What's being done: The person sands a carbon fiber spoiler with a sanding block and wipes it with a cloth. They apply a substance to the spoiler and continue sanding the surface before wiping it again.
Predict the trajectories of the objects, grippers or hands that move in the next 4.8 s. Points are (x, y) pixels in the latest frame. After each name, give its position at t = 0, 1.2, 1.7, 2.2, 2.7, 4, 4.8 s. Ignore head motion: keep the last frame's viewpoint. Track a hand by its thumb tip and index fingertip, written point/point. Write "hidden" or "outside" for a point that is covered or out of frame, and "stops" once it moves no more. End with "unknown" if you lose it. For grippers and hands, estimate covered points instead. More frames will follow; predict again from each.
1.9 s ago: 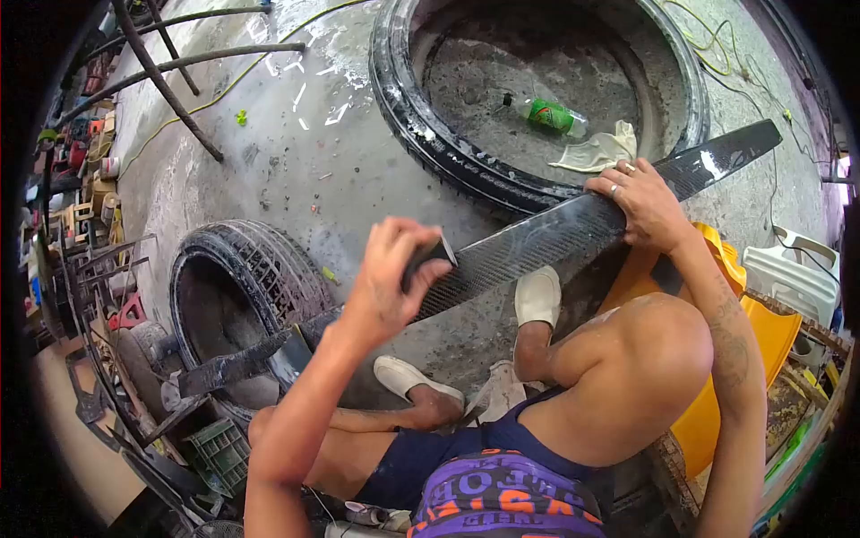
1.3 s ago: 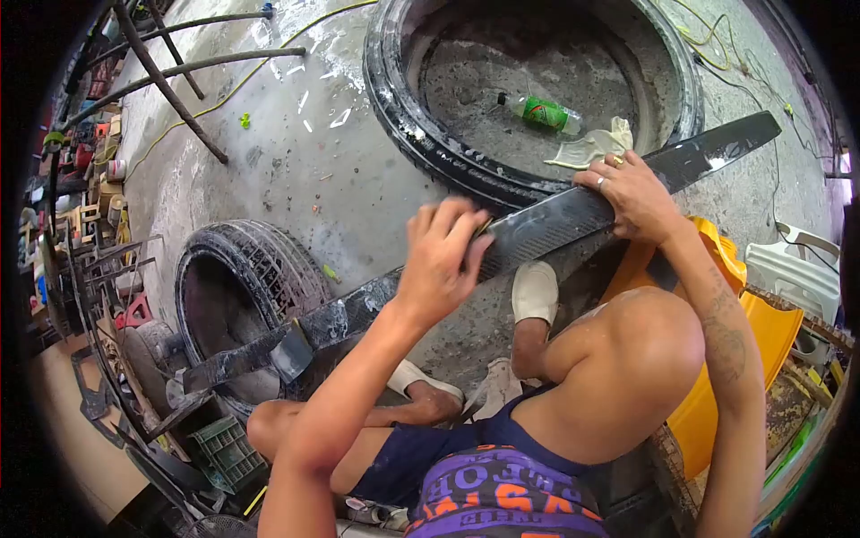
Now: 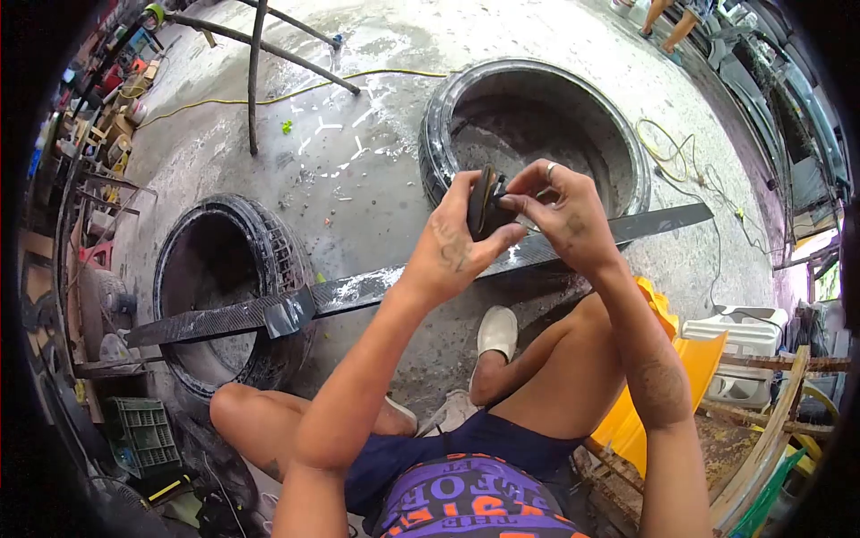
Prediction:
gray sanding block: (477, 204) (396, 235) (366, 264) (334, 296) (410, 359) hidden (414, 372)
black sandpaper sheet: (492, 206) (581, 190) (582, 191) (579, 193) (655, 245) (520, 316) (423, 345)
left hand: (517, 225)/(488, 183) (383, 249)/(399, 225) (528, 237)/(541, 236) (317, 308)/(322, 286) (414, 369)/(407, 355) (458, 353)/(456, 359) (417, 342)/(419, 340)
right hand: (514, 200)/(516, 193) (578, 201)/(583, 192) (577, 201)/(582, 191) (575, 201)/(580, 191) (657, 263)/(663, 247) (529, 312)/(530, 304) (652, 259)/(644, 255)

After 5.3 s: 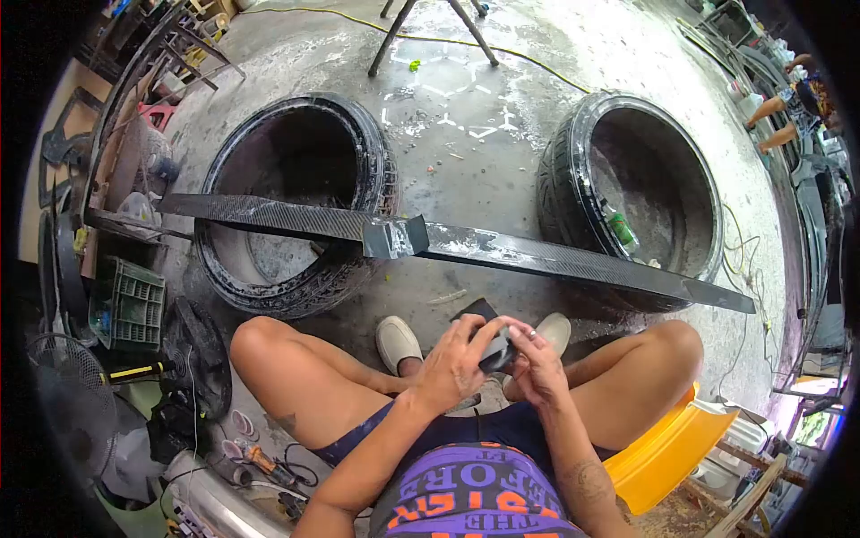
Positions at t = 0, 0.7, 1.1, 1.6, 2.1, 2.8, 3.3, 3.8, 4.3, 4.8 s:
long carbon fiber spoiler: (454, 242) (454, 242) (454, 242) (454, 242) (454, 242) (454, 242) (454, 242) (454, 242) (536, 275) (532, 304)
gray sanding block: (492, 352) (463, 348) (445, 364) (453, 352) (469, 345) (477, 379) (475, 387) (502, 365) (574, 243) (584, 250)
black sandpaper sheet: (484, 334) (487, 361) (474, 351) (497, 352) (491, 352) (488, 360) (484, 363) (494, 381) (566, 241) (579, 248)
left hand: (493, 369)/(503, 318) (467, 333)/(477, 322) (452, 328)/(465, 320) (443, 333)/(452, 324) (481, 345)/(482, 320) (464, 342)/(492, 331) (460, 342)/(492, 333) (487, 369)/(502, 343) (571, 252)/(574, 226) (573, 262)/(592, 238)
right hand: (516, 329)/(501, 320) (515, 357)/(504, 345) (509, 358)/(514, 339) (508, 356)/(511, 344) (500, 370)/(506, 358) (506, 355)/(506, 357) (500, 359)/(504, 351) (517, 370)/(540, 319) (654, 306)/(666, 257) (652, 310)/(653, 272)

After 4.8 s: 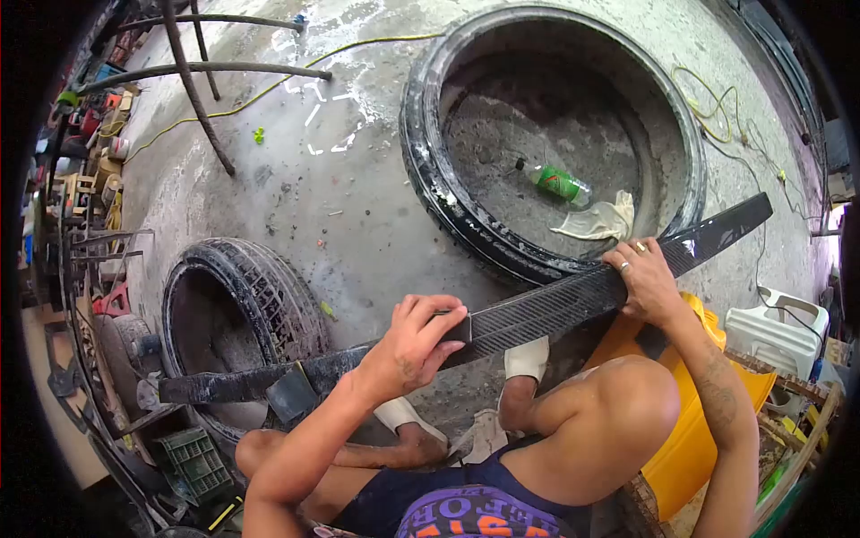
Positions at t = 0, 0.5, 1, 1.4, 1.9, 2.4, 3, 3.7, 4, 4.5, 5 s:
long carbon fiber spoiler: (486, 330) (483, 333) (520, 312) (495, 315) (472, 319) (521, 302) (500, 310) (521, 303) (510, 306) (488, 314) (503, 308)
gray sanding block: (461, 330) (470, 324) (518, 292) (492, 310) (462, 326) (521, 309) (493, 309) hidden hidden hidden hidden
black sandpaper sheet: (453, 331) (462, 324) (512, 293) (482, 309) (452, 329) (514, 309) (488, 310) hidden hidden hidden hidden
left hand: (454, 348)/(463, 311) (461, 341)/(476, 320) (505, 318)/(521, 296) (486, 330)/(498, 312) (462, 333)/(469, 296) (507, 322)/(534, 299) (486, 325)/(504, 301) (501, 321)/(512, 301) (493, 322)/(507, 302) (473, 334)/(483, 315) (489, 326)/(498, 308)

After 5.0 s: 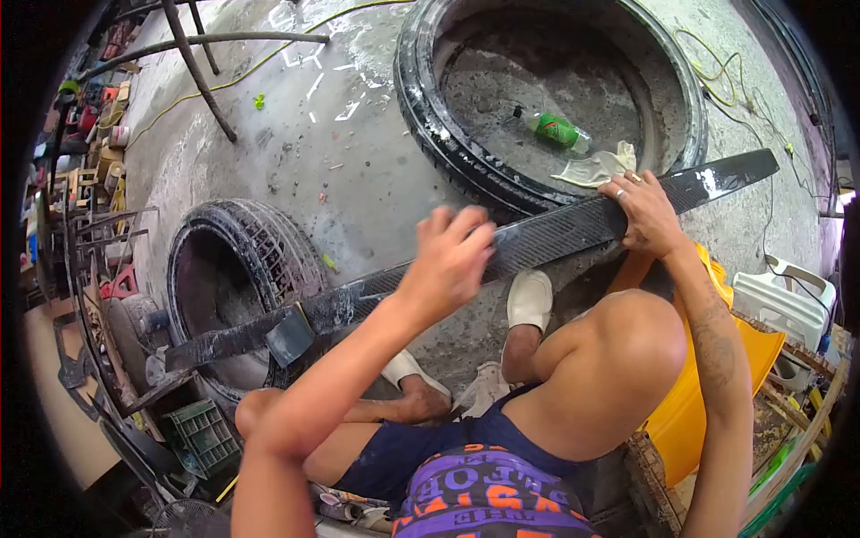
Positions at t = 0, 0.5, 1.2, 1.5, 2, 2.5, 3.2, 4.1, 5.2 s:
long carbon fiber spoiler: (503, 250) (502, 250) (394, 285) (412, 275) (285, 307) stops
gray sanding block: hidden hidden hidden hidden (418, 337) (456, 288) (484, 254) (259, 350) (402, 125)
black sandpaper sheet: hidden hidden hidden hidden (403, 352) (578, 290) (729, 287) hidden hidden
left hand: (484, 254)/(492, 233) (487, 257)/(495, 238) (476, 261)/(481, 245) (532, 231)/(526, 220) (423, 351)/(413, 327) (385, 257)/(448, 232) (461, 255)/(497, 247) (264, 342)/(258, 347) (411, 125)/(372, 140)
right hand: (623, 230)/(605, 192) (623, 231)/(604, 192) (627, 226)/(606, 191) (624, 227)/(606, 189) (605, 245)/(609, 180) (591, 322)/(588, 236) (732, 288)/(741, 270) (516, 256)/(519, 225) (428, 95)/(424, 109)

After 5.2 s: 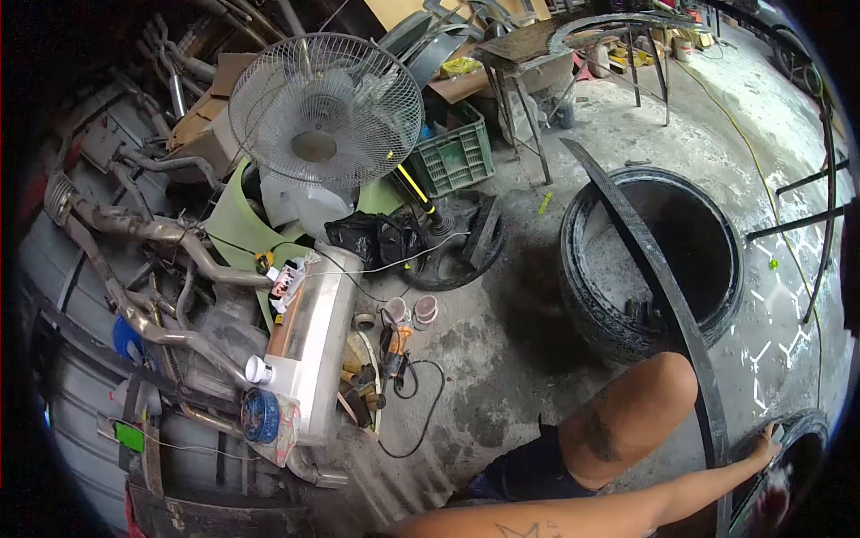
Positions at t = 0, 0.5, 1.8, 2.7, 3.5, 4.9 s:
gray sanding block: (777, 434) hidden (772, 377) (769, 380) (751, 400) (742, 418)
black sandpaper sheet: hidden hidden (774, 428) (775, 427) (766, 419) (756, 433)
left hand: (776, 441)/(771, 413) (769, 423)/(772, 394) (782, 385)/(780, 376) (771, 387)/(757, 389) (776, 376)/(770, 385) (775, 395)/(771, 414)
right hand: (785, 445)/(777, 440) (781, 433)/(782, 420) (782, 438)/(778, 435) (783, 434)/(781, 432) (777, 423)/(769, 427) (769, 431)/(768, 423)

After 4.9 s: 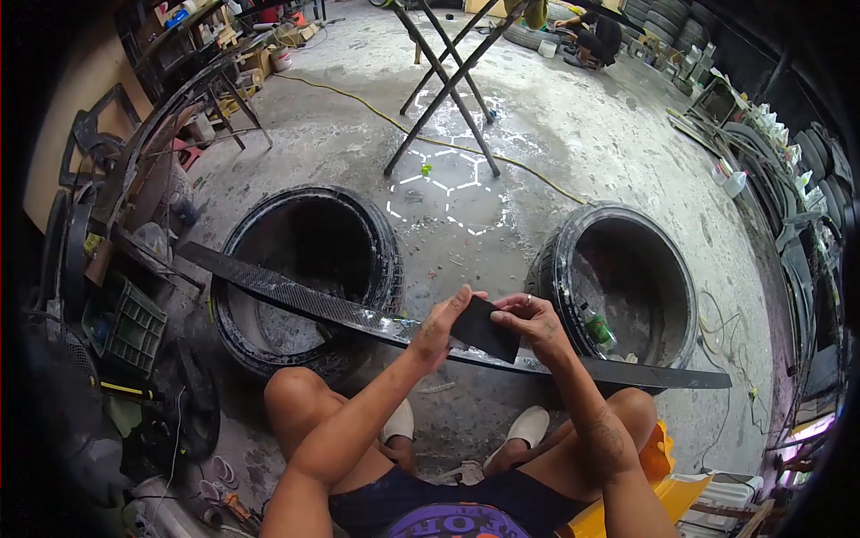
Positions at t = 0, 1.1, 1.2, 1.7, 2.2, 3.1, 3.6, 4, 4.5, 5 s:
black sandpaper sheet: (486, 328) (476, 308) (472, 307) (474, 303) (475, 301) (474, 304) (472, 304) (467, 311) (473, 307) hidden
left hand: (465, 290)/(487, 298) (461, 283)/(491, 301) (456, 281)/(488, 299) (450, 272)/(480, 295) (454, 274)/(480, 298) (454, 275)/(475, 295) (457, 279)/(472, 297) (459, 284)/(462, 304) (459, 283)/(471, 296) (473, 282)/(473, 283)
right hand: (498, 314)/(494, 305) (489, 302)/(488, 289) (487, 316)/(482, 295) (493, 316)/(481, 295) (490, 308)/(484, 283) (491, 311)/(485, 286) (495, 317)/(485, 294) (483, 325)/(464, 306) (485, 311)/(475, 286) (502, 294)/(509, 289)

